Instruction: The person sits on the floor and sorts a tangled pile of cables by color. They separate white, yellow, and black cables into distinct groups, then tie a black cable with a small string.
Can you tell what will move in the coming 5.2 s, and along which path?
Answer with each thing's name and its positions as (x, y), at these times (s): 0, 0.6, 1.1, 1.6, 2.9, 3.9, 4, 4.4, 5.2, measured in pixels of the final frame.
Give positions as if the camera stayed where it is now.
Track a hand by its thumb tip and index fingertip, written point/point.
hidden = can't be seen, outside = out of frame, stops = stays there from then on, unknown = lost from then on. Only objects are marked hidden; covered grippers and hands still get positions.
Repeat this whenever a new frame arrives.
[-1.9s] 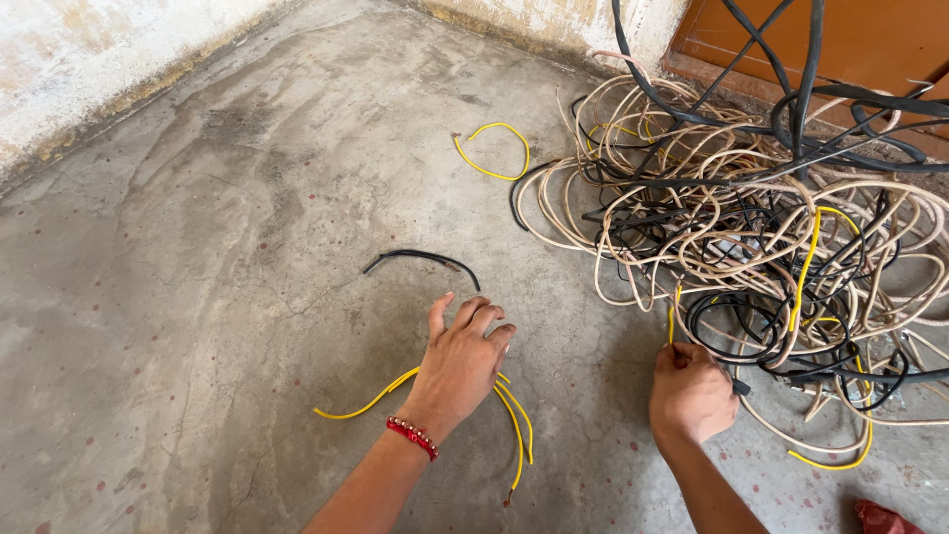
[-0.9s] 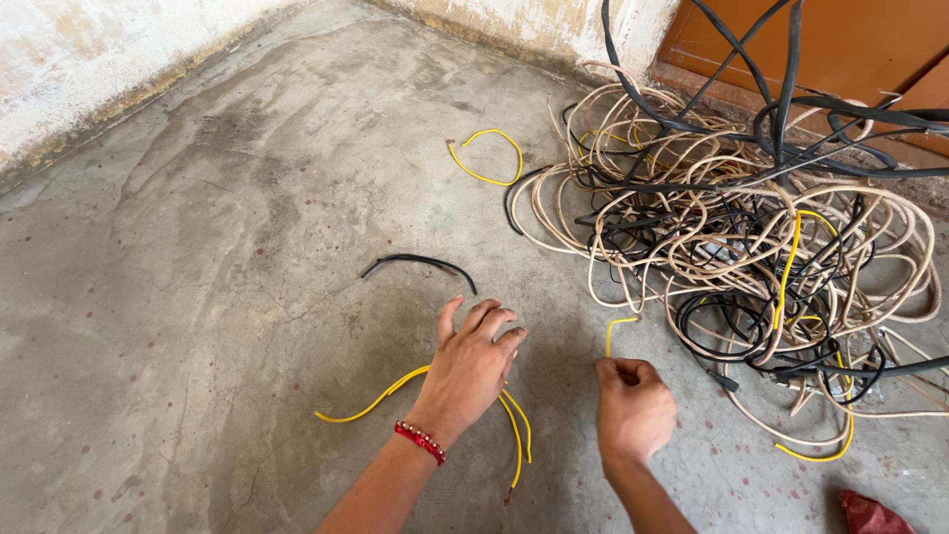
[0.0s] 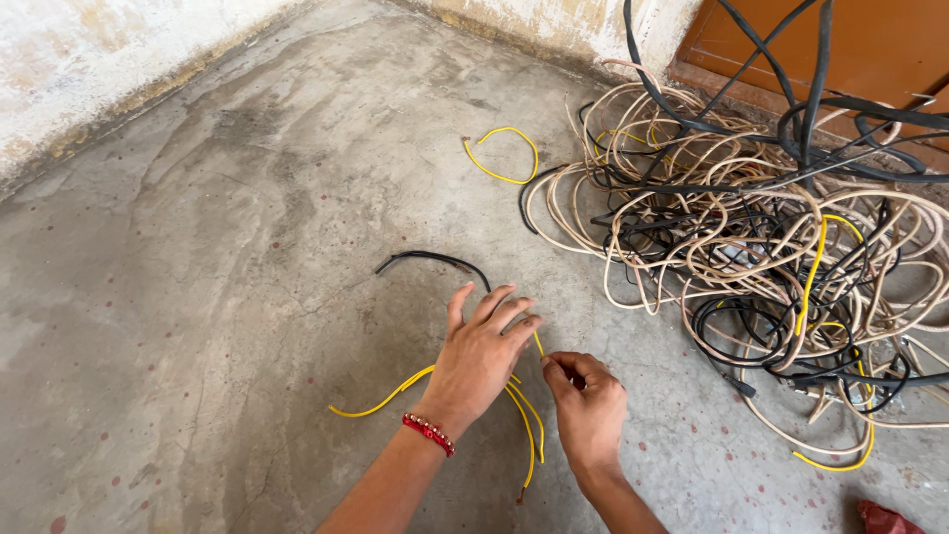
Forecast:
short yellow wire piece: (538, 343) (517, 372) (513, 383) (519, 388) hidden hidden hidden hidden hidden
medium yellow wire piece: (820, 249) (820, 249) (820, 249) (820, 249) (827, 251) (844, 274) (849, 287) (913, 333) outside
left hand: (521, 344)/(535, 321) (496, 353)/(500, 359) (487, 367)/(494, 370) (518, 367)/(516, 351) (751, 417)/(749, 379) (863, 428)/(822, 384) (880, 428)/(835, 386) outside/(894, 383) outside
right hand: (551, 363)/(552, 358) (549, 365)/(552, 362) (555, 367)/(557, 366) (580, 368)/(583, 367) (808, 358)/(818, 353) (843, 359)/(841, 354) (842, 373)/(843, 368) (903, 410)/(884, 399) outside

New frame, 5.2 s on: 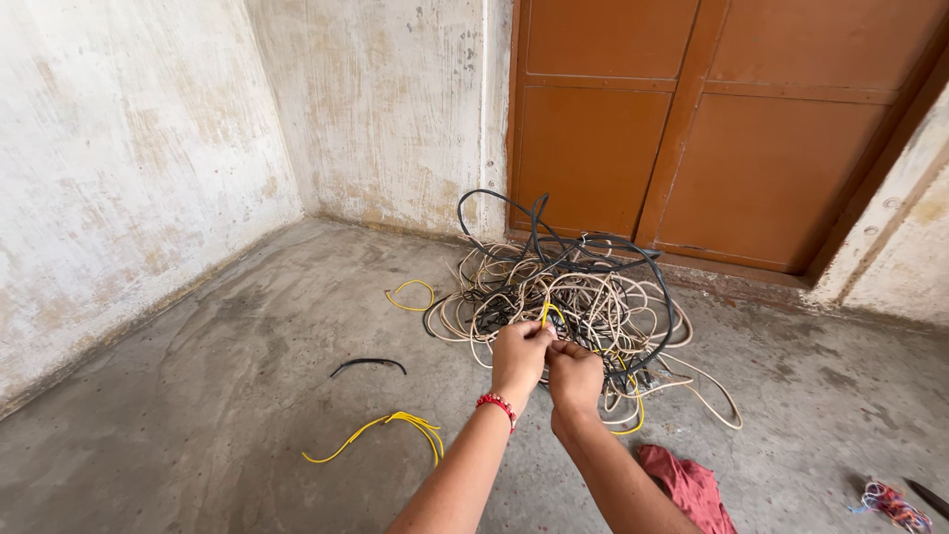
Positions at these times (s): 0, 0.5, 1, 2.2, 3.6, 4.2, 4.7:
medium yellow wire piece: (547, 309) (543, 305) (534, 299) (487, 306) (438, 362) (414, 391) (412, 407)
left hand: (552, 327)/(551, 332) (541, 323)/(544, 322) (518, 322)/(522, 320) (442, 312)/(454, 313) (394, 356)/(399, 350) (374, 383)/(381, 380) (372, 397)/(376, 398)
right hand: (550, 348)/(540, 347) (537, 363)/(529, 357) (547, 349)/(571, 332) (527, 333)/(529, 329) (475, 398)/(476, 393) (444, 422)/(447, 420) (441, 431)/(442, 428)

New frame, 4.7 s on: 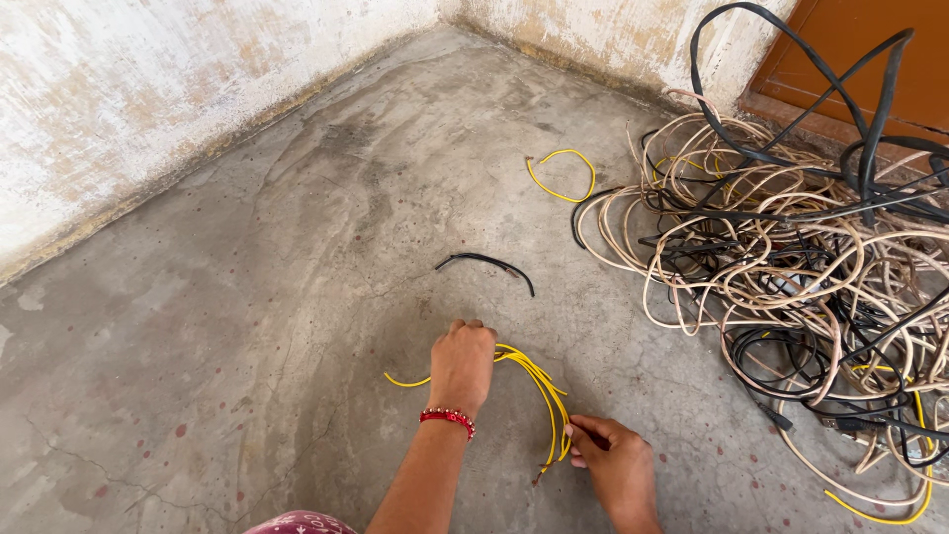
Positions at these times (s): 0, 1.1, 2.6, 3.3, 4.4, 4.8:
short black wire piece: (574, 215) (574, 215) (569, 212) (560, 219) (505, 227) (490, 230)
left hand: (481, 347)/(486, 347) (532, 330)/(542, 293) (543, 324)/(548, 282) (540, 321)/(542, 284) (521, 322)/(526, 290) (516, 324)/(521, 291)
right hand: (573, 428)/(574, 418) (570, 326)/(576, 317) (573, 251)/(583, 235) (574, 258)/(582, 261) (537, 253)/(535, 255) (533, 266)/(529, 273)

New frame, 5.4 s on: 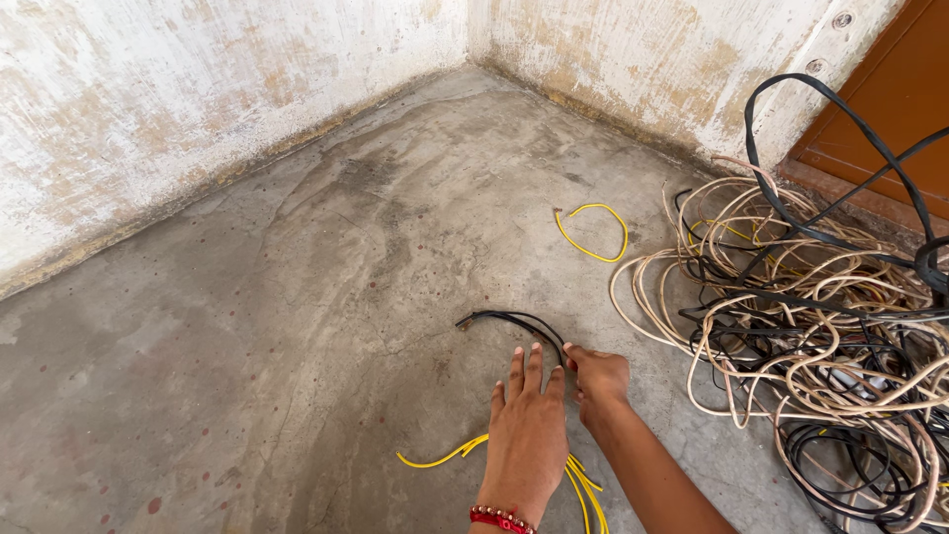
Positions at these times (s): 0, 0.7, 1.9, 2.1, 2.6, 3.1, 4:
curled yellow wire with copper tip: (621, 255) (621, 255) (621, 255) (621, 255) (619, 260) (606, 285) (593, 296)
left hand: (547, 413)/(554, 368) (563, 396)/(548, 331) (559, 373)/(541, 306) (558, 373)/(541, 304) (560, 377)/(541, 309) (561, 375)/(543, 315) (552, 370)/(549, 317)
right hand: (564, 344)/(568, 357) (582, 327)/(591, 320) (598, 280)/(607, 256) (595, 279)/(607, 252) (592, 273)/(603, 255) (590, 293)/(593, 290) (583, 306)/(584, 301)

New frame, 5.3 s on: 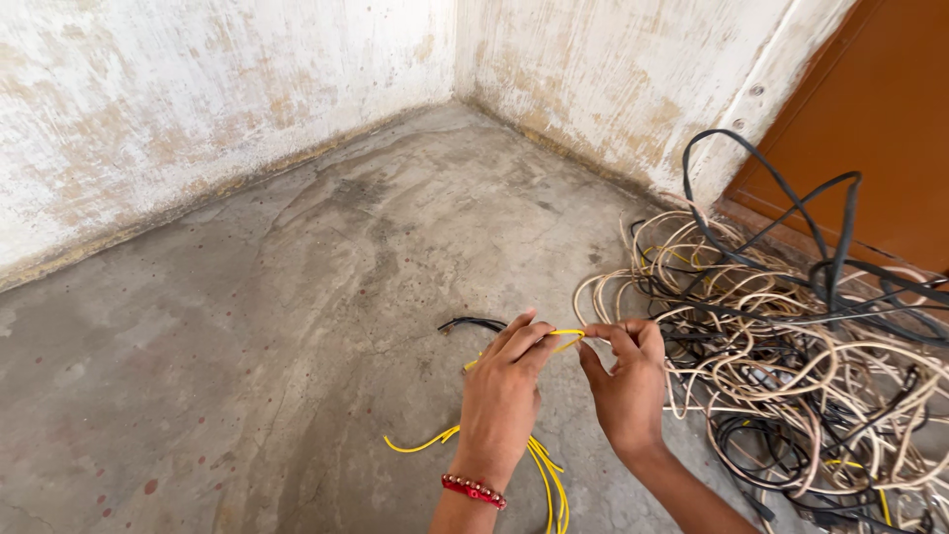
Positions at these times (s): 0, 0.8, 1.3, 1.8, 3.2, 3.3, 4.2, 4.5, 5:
curled yellow wire with copper tip: (572, 334) (573, 358) (550, 397) (521, 424) (527, 435) (525, 435) hidden hidden hidden
left hand: (524, 379)/(554, 338) (496, 385)/(503, 359) (450, 417)/(500, 387) (450, 412)/(469, 398) (456, 418)/(468, 415) (456, 419)/(467, 416) (480, 443)/(491, 438) (492, 466)/(507, 458) (543, 509)/(552, 499)
right hand: (582, 350)/(589, 332) (586, 428)/(591, 400) (607, 460)/(601, 428) (601, 466)/(611, 457) (575, 482)/(580, 478) (573, 485)/(579, 479) (588, 498)/(592, 496) (609, 513)/(612, 510) outside

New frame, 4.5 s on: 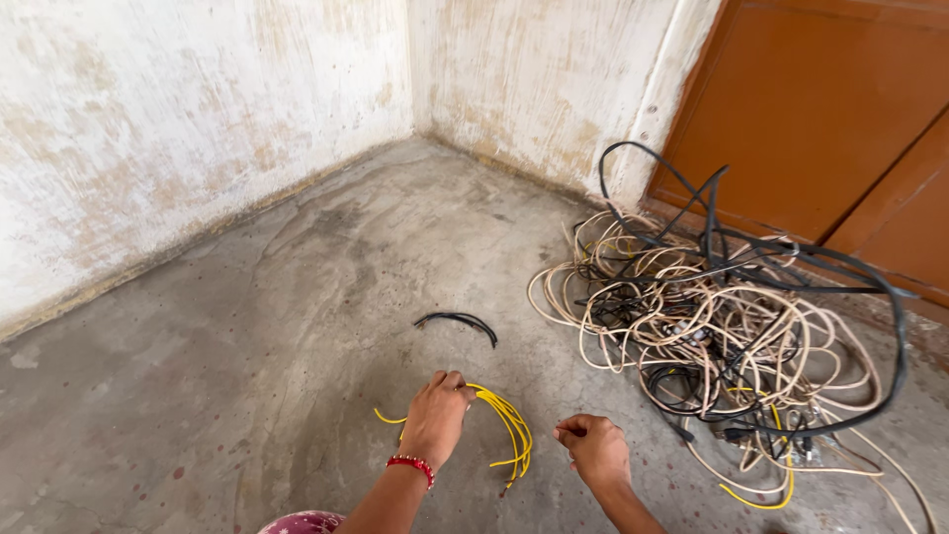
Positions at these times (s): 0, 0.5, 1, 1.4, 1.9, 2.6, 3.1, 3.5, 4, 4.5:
long yellow wire piece: (789, 463) (789, 463) (789, 463) (789, 463) (789, 463) (785, 470) (776, 476) (778, 488) (730, 495) (678, 457)
left hand: (461, 405)/(473, 398) (497, 420)/(504, 413) (581, 454)/(588, 444) (630, 478)/(640, 452) (669, 508)/(682, 472) (681, 507)/(690, 472) (698, 515)/(695, 474) (711, 498)/(711, 482) (684, 461)/(686, 464) (621, 414)/(622, 415)
right hand: (556, 432)/(559, 432) (601, 444)/(605, 444) (668, 467)/(672, 460) (718, 488)/(722, 472) (706, 503)/(712, 478) (729, 495)/(718, 485) (717, 487)/(710, 475) (727, 496)/(722, 480) (704, 498)/(706, 484) (726, 483)/(727, 479)

